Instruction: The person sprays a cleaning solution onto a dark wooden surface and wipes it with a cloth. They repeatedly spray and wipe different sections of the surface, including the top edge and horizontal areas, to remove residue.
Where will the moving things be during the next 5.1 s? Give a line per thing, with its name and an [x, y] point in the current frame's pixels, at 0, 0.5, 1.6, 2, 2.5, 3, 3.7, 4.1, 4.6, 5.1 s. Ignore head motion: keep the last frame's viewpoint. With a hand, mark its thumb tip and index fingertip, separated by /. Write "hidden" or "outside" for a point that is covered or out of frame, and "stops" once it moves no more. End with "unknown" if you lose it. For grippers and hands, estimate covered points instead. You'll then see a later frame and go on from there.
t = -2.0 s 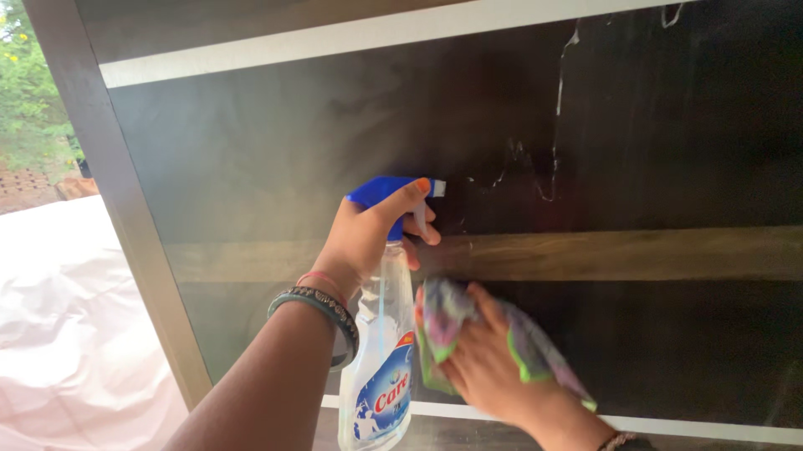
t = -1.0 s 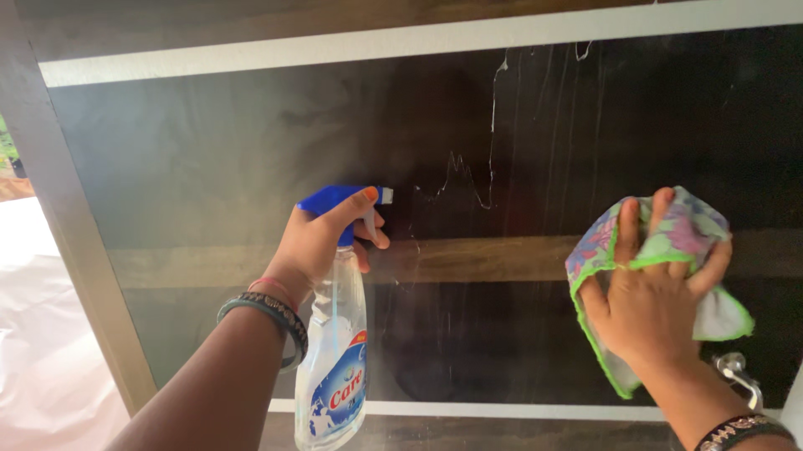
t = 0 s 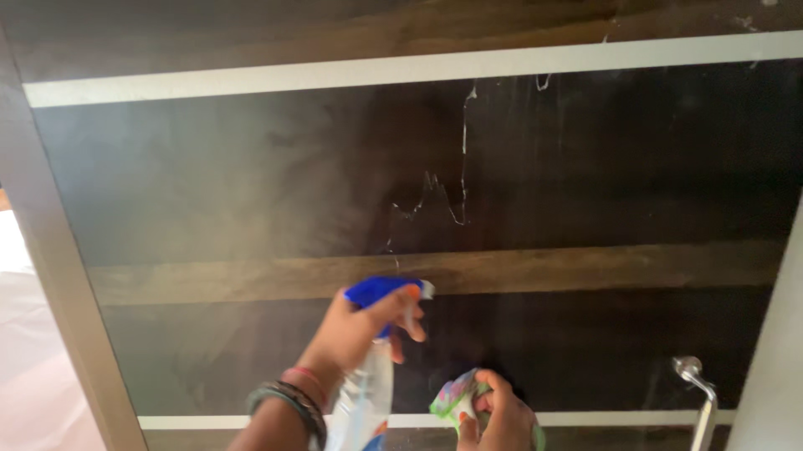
clear spray bottle with blue trigger: [369, 382] [397, 401] [386, 409] [383, 409] [380, 414] [377, 418] [364, 427] [256, 425] [164, 359] [125, 328]
floral cloth with green trim: [477, 403] outside [570, 330] [559, 376] [508, 387] [498, 325] [440, 364] [389, 346] [340, 361] [352, 258]
left hand: [408, 288]/[417, 296] [413, 288]/[421, 305] [412, 294]/[419, 303] [412, 296]/[420, 305] [414, 301]/[420, 312] [413, 304]/[419, 311] [405, 308]/[409, 320] [296, 310]/[310, 318] [218, 243]/[232, 262] [168, 208]/[192, 229]
right hand: [467, 417]/[480, 371] [616, 414]/[637, 410] [614, 291]/[605, 285] [549, 348]/[547, 349] [511, 375]/[523, 356] [489, 324]/[510, 314] [433, 384]/[436, 374] [397, 355]/[395, 338] [340, 361]/[344, 346] [349, 249]/[362, 225]

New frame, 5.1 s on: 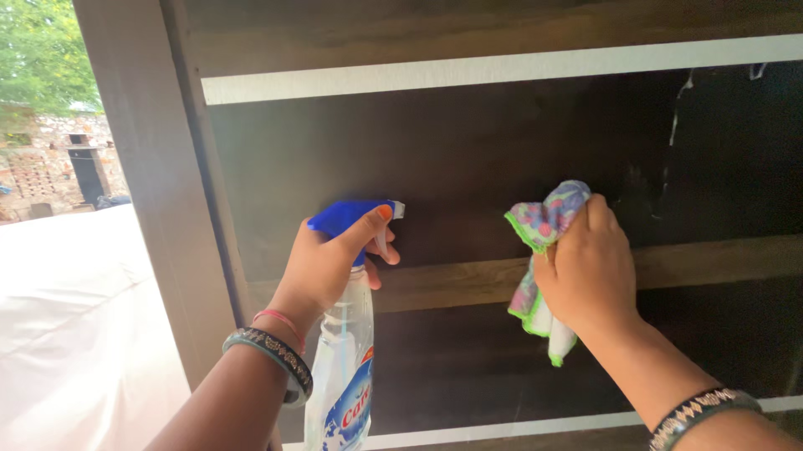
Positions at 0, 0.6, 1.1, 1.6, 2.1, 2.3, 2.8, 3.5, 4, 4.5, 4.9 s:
clear spray bottle with blue trigger: [343, 345] [338, 346] [334, 349] [337, 324] [295, 265] [287, 201] [281, 143] [276, 140] [273, 142] [271, 128] [181, 103]
floral cloth with green trim: [550, 257] [445, 396] [589, 239] [447, 119] [468, 99] outside outside outside [489, 110] outside outside
left hand: [383, 210]/[388, 233] [385, 206]/[385, 233] [383, 209]/[387, 233] [380, 193]/[383, 219] [326, 96]/[341, 136] outside/[332, 43] outside/[310, 19] outside/[315, 29] outside/[307, 26] outside/[309, 33] outside
right hand: [544, 248]/[563, 221] [445, 408]/[445, 400] [585, 229]/[597, 219] [414, 170]/[418, 129] [453, 124]/[459, 97] [462, 22]/outside [468, 30]/outside outside [472, 160]/[493, 100] outside outside

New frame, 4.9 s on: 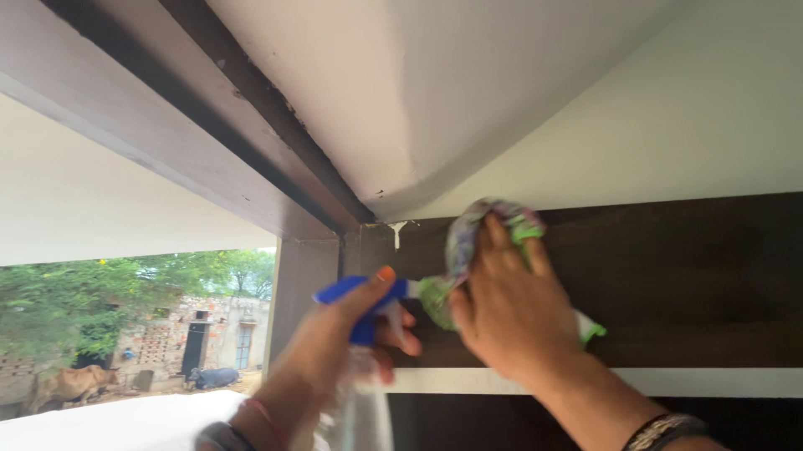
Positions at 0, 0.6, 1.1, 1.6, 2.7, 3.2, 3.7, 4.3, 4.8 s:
clear spray bottle with blue trigger: [359, 407] [399, 366] [426, 363] [424, 366] [426, 372] [317, 369] [266, 357] [313, 314] [293, 314]
floral cloth with green trim: [487, 261] [581, 226] [652, 219] [653, 215] [666, 223] [669, 237] [427, 277] [421, 263] [488, 230]
left hand: [384, 266]/[403, 312] [445, 220]/[447, 252] [453, 229]/[457, 269] [449, 229]/[457, 269] [447, 232]/[456, 273] [352, 234]/[365, 268] [318, 225]/[338, 246] [345, 197]/[358, 221] [335, 194]/[342, 225]
right hand: [456, 291]/[470, 234] [550, 261]/[565, 211] [612, 245]/[635, 204] [615, 237]/[639, 197] [632, 256]/[660, 216] [621, 263]/[667, 239] [397, 317]/[406, 257] [418, 308]/[414, 251] [448, 256]/[483, 219]

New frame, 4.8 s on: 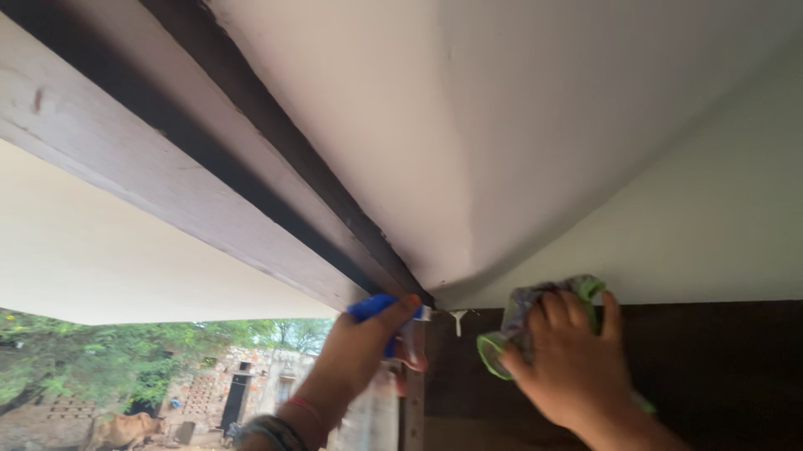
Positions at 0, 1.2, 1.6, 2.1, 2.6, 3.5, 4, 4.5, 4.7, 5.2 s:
clear spray bottle with blue trigger: [375, 407] outside outside outside outside outside outside outside outside outside
floral cloth with green trim: [546, 323] [695, 367] [704, 364] [703, 371] [722, 415] outside outside outside outside outside
left hand: [412, 298]/[415, 323] [534, 333]/[539, 370] [542, 354]/[546, 388] [542, 354]/[547, 383] [542, 355]/[548, 398] [765, 314]/[755, 341] [774, 322]/[771, 363] [765, 322]/[754, 360] stops
right hand: [509, 349]/[540, 311] [652, 419]/[686, 348] [650, 417]/[695, 345] [658, 437]/[699, 345] outside/[716, 394] outside outside outside outside outside

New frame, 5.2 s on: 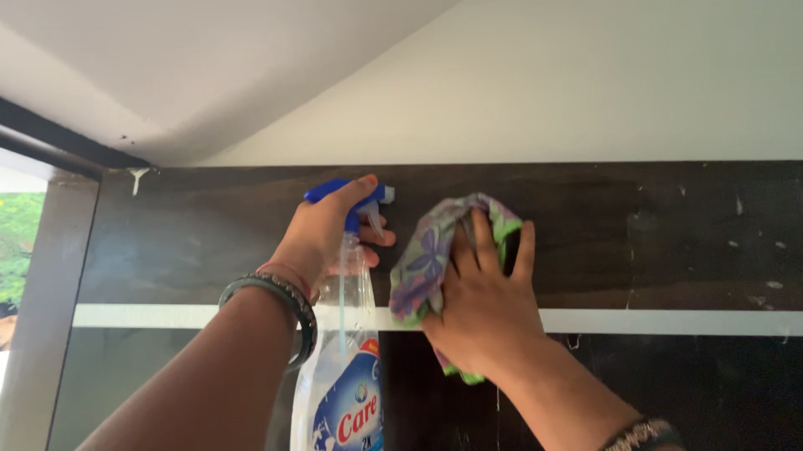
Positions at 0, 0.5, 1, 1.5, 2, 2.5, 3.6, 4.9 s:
clear spray bottle with blue trigger: [344, 328] [345, 330] [344, 314] [349, 313] [348, 317] [345, 326] [346, 347] [347, 336]
floral cloth with green trim: [448, 269] [573, 234] [647, 267] [457, 296] [592, 292] [627, 327] [474, 359] [490, 267]
right hand: [421, 315]/[434, 245] [519, 257]/[576, 209] [583, 282]/[622, 250] [427, 339]/[445, 274] [545, 323]/[567, 251] [569, 347]/[600, 304] [438, 403]/[465, 331] [458, 307]/[475, 247]

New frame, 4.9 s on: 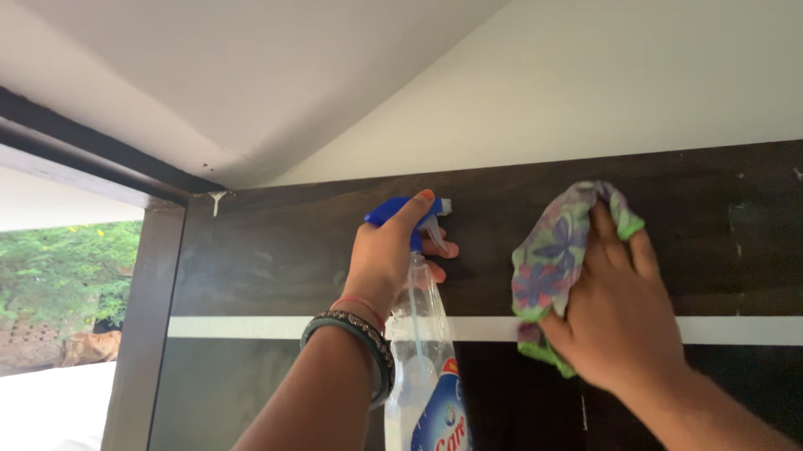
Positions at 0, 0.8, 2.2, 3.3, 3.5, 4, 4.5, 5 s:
clear spray bottle with blue trigger: [420, 341] [417, 346] outside outside outside outside stops
floral cloth with green trim: [567, 266] [567, 311] [415, 444] [568, 335] [497, 387] outside [588, 384] [588, 394]
left hand: [429, 195]/[439, 226] [426, 198]/[435, 226] [360, 315]/[375, 348] stops
right hand: [533, 309]/[548, 244] [539, 345]/[566, 279] outside/[420, 439] [536, 378]/[562, 322] [472, 430]/[487, 360] outside/[473, 439] [558, 449]/[582, 369] [561, 449]/[586, 381]

